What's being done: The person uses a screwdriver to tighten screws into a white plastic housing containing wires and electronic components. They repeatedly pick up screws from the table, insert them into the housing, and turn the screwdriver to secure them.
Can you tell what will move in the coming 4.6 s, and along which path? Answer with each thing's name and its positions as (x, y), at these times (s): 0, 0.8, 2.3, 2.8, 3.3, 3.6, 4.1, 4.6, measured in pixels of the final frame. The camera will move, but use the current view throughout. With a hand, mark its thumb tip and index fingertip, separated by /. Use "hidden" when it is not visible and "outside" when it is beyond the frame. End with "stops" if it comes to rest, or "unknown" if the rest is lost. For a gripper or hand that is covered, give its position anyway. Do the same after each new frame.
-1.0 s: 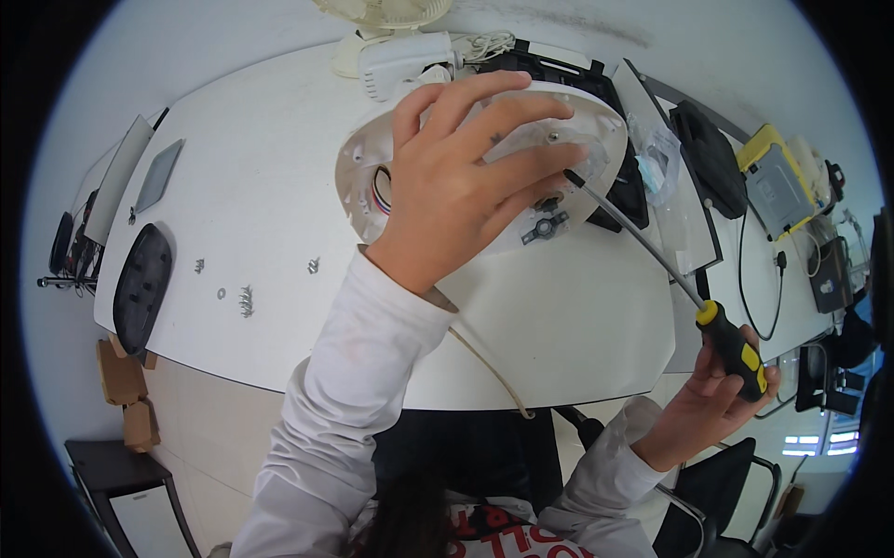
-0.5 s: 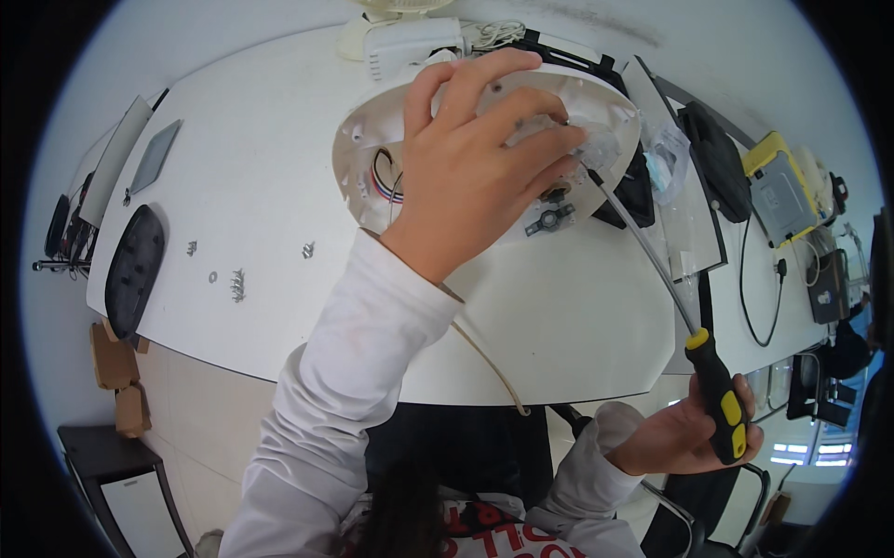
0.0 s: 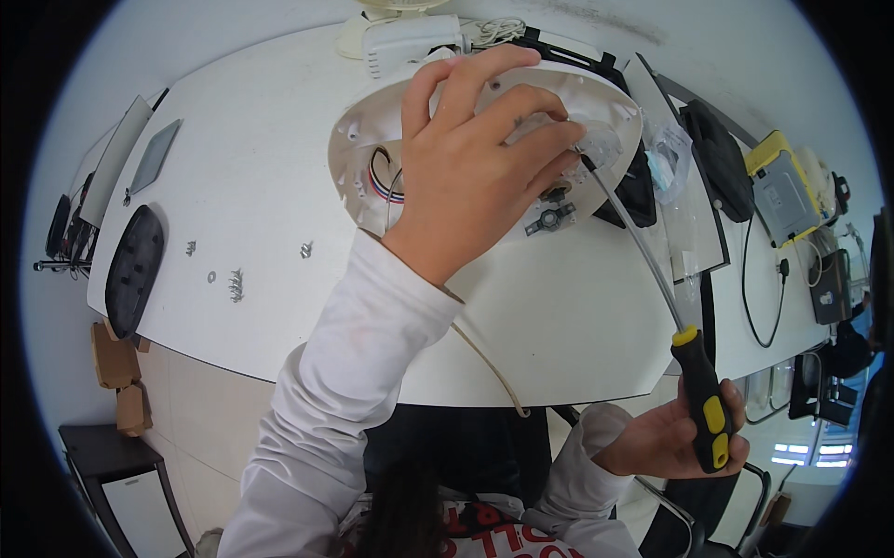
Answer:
right hand: (682, 429)/(734, 434) (674, 417)/(725, 441) (669, 422)/(725, 435) (673, 419)/(725, 431) (670, 418)/(724, 431) (668, 421)/(723, 438) (669, 413)/(723, 434) (659, 431)/(715, 453)

